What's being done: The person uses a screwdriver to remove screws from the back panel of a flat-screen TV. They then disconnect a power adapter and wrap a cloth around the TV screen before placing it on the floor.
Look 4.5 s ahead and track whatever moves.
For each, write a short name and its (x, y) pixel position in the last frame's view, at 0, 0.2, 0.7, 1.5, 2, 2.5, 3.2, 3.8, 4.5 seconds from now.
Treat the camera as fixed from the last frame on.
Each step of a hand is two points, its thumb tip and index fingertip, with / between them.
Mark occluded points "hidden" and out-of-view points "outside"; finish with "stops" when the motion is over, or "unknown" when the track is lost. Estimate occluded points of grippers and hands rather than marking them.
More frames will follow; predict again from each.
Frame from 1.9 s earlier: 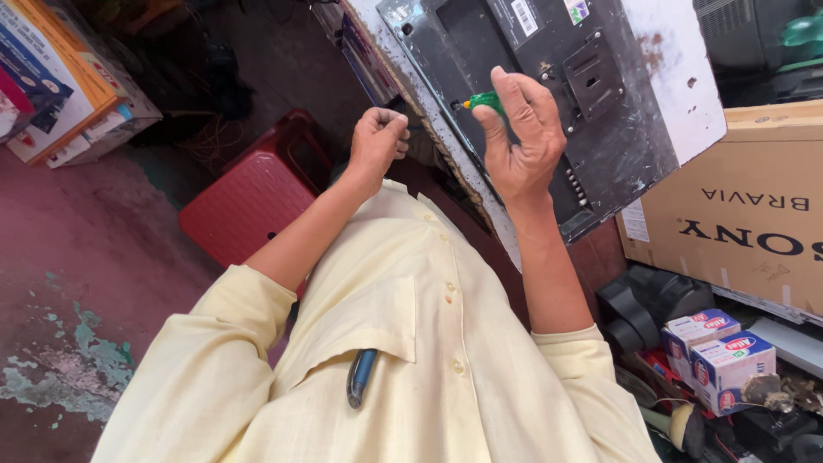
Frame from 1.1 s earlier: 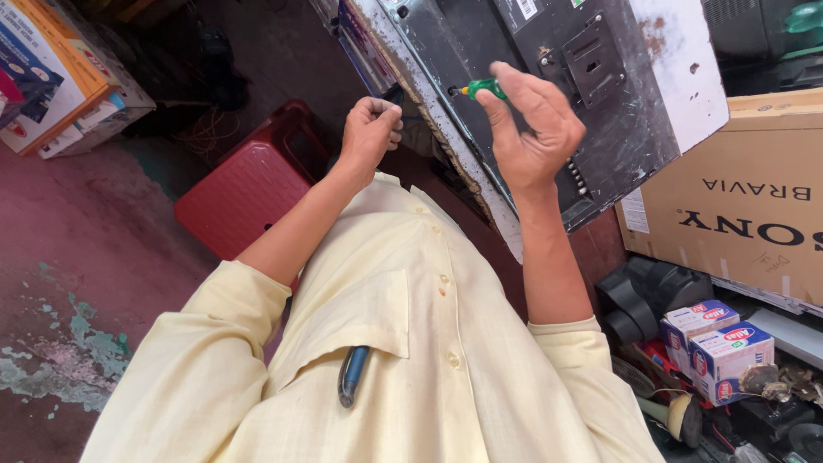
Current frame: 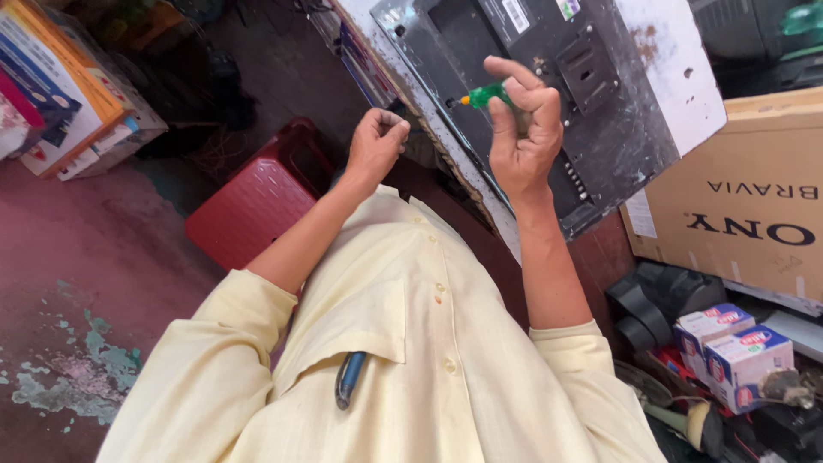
green-handled screwdriver: (485, 96) (485, 95) (470, 105) (457, 103) (468, 89) (470, 88) (481, 90) (472, 91) (468, 94)
left hand: (405, 123)/(401, 125) (404, 123)/(400, 125) (407, 126)/(402, 129) (407, 123)/(401, 126) (397, 113)/(391, 113) (401, 114)/(395, 115) (418, 113)/(411, 111) (414, 111)/(406, 108) (404, 114)/(397, 112)
right hand: (489, 99)/(510, 98) (492, 93)/(515, 95) (475, 107)/(475, 92) (452, 100)/(475, 112) (453, 89)/(484, 94) (469, 89)/(491, 90) (484, 93)/(489, 69) (474, 92)/(497, 93) (466, 88)/(491, 106)

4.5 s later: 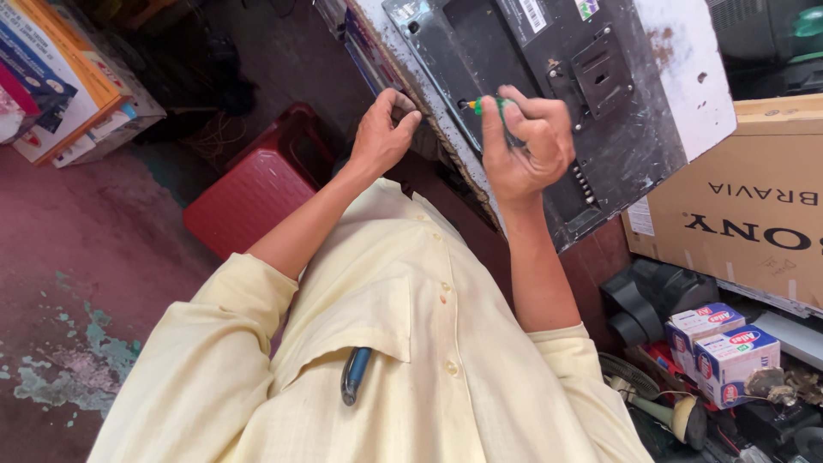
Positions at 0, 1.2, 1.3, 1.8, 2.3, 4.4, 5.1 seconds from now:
green-handled screwdriver: (487, 105) (488, 106) (486, 109) (491, 109) (482, 112) (493, 89) (508, 93)
left hand: (415, 116)/(408, 113) (420, 107)/(412, 104) (421, 106)/(413, 101) (417, 110)/(409, 106) (400, 115)/(393, 112) outside (406, 87)/(405, 82)
right hand: (485, 99)/(510, 119) (491, 111)/(511, 122) (490, 109)/(508, 123) (494, 96)/(519, 118) (481, 116)/(503, 129) (483, 97)/(502, 103) (487, 106)/(536, 89)

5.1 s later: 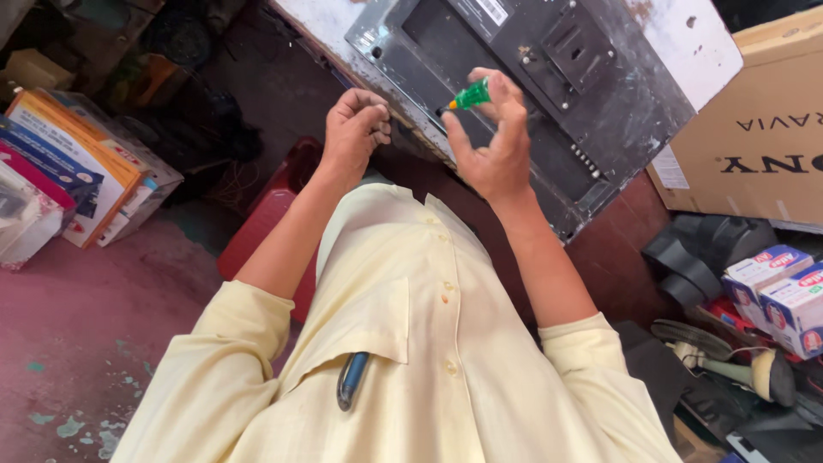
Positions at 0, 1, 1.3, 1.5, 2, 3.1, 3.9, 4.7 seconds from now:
green-handled screwdriver: (471, 96) (614, 270) (617, 279) (614, 274) (591, 234) (590, 218) (599, 219) (576, 216)
left hand: (382, 107)/(380, 102) (518, 218)/(522, 217) (523, 226)/(526, 226) (519, 224)/(525, 218) (484, 210)/(483, 202) (485, 201)/(481, 197) (479, 190)/(474, 184) (483, 196)/(479, 184)
right hand: (455, 113)/(495, 88) (608, 267)/(672, 289) (608, 276)/(673, 295) (604, 271)/(671, 287) (576, 234)/(626, 239) (597, 219)/(623, 222) (599, 219)/(618, 237) (578, 208)/(601, 228)

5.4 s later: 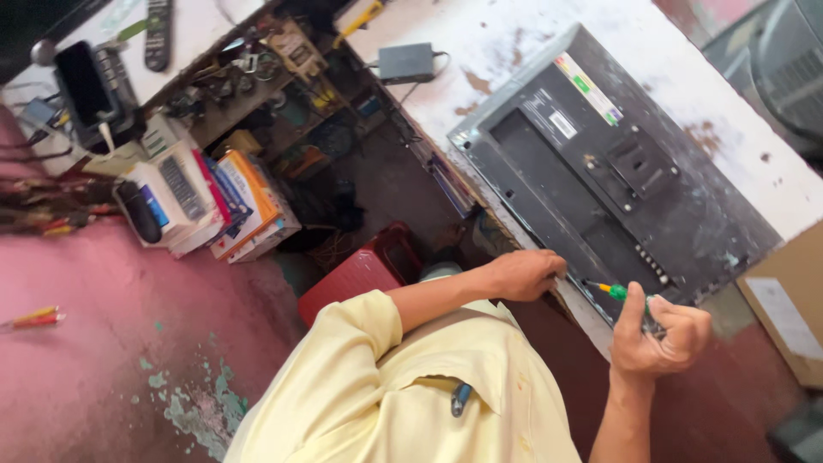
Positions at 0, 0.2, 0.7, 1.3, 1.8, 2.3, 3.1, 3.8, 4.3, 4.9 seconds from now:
green-handled screwdriver: (620, 293) (615, 292) (624, 296) (621, 289) (612, 287) (618, 288) (627, 283) (702, 375) (703, 430) (706, 398)
left hand: (550, 286)/(558, 277) (549, 288)/(557, 282) (481, 181)/(483, 173) (430, 32)/(431, 19) (432, 9)/(434, 9) (459, 4)/outside (511, 215)/(512, 211) (588, 296)/(594, 298) (601, 344)/(607, 346) (579, 333)/(577, 329)
right hand: (633, 288)/(650, 317) (629, 287)/(643, 313) (630, 294)/(645, 320) (633, 290)/(637, 312) (636, 290)/(636, 315) (629, 295)/(633, 313) (629, 284)/(647, 301) (696, 370)/(771, 409) (696, 422)/outside (686, 385)/(746, 415)

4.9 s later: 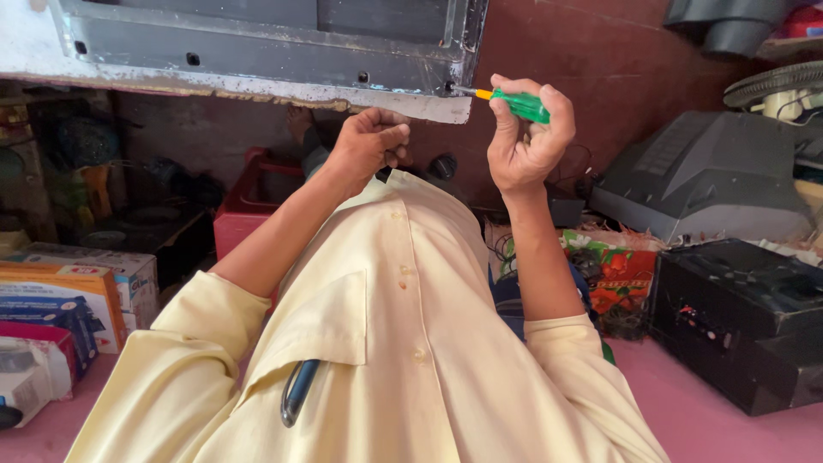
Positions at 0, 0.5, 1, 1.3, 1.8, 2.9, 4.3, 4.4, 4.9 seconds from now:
green-handled screwdriver: (512, 103) (499, 98) (497, 95) (487, 89) (486, 93) (480, 86) (478, 88) (482, 87) (485, 84)
left hand: (405, 129)/(403, 126) (394, 122)/(392, 120) (392, 121)/(390, 120) (390, 118)/(388, 119) (384, 120)/(380, 122) (372, 110)/(371, 113) (384, 115)/(383, 117) (384, 115)/(382, 117) (373, 108)/(370, 111)
right hand: (495, 103)/(546, 90) (484, 96)/(527, 80) (469, 88)/(518, 65) (493, 93)/(512, 58) (496, 87)/(518, 77) (491, 78)/(514, 103) (488, 70)/(517, 92) (485, 70)/(518, 94) (498, 74)/(517, 91)

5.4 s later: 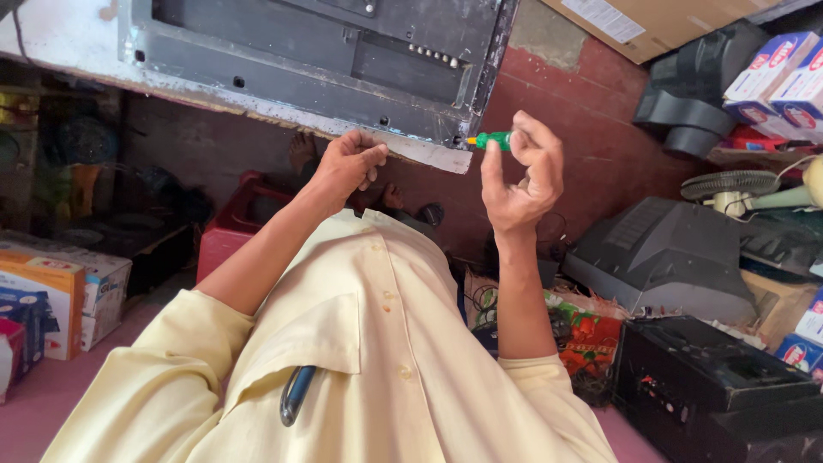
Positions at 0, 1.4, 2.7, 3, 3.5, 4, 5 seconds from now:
green-handled screwdriver: (490, 141) (485, 147) (490, 145) (489, 141) (463, 119) outside outside
left hand: (385, 149)/(381, 152) (378, 155)/(377, 157) (311, 145)/(310, 146) (261, 96)/(261, 107) (186, 126)/(174, 129) (14, 117)/(14, 105) outside
right hand: (498, 142)/(514, 157) (496, 138)/(511, 149) (499, 127)/(525, 139) (518, 133)/(529, 150) (473, 97)/(527, 91) outside outside

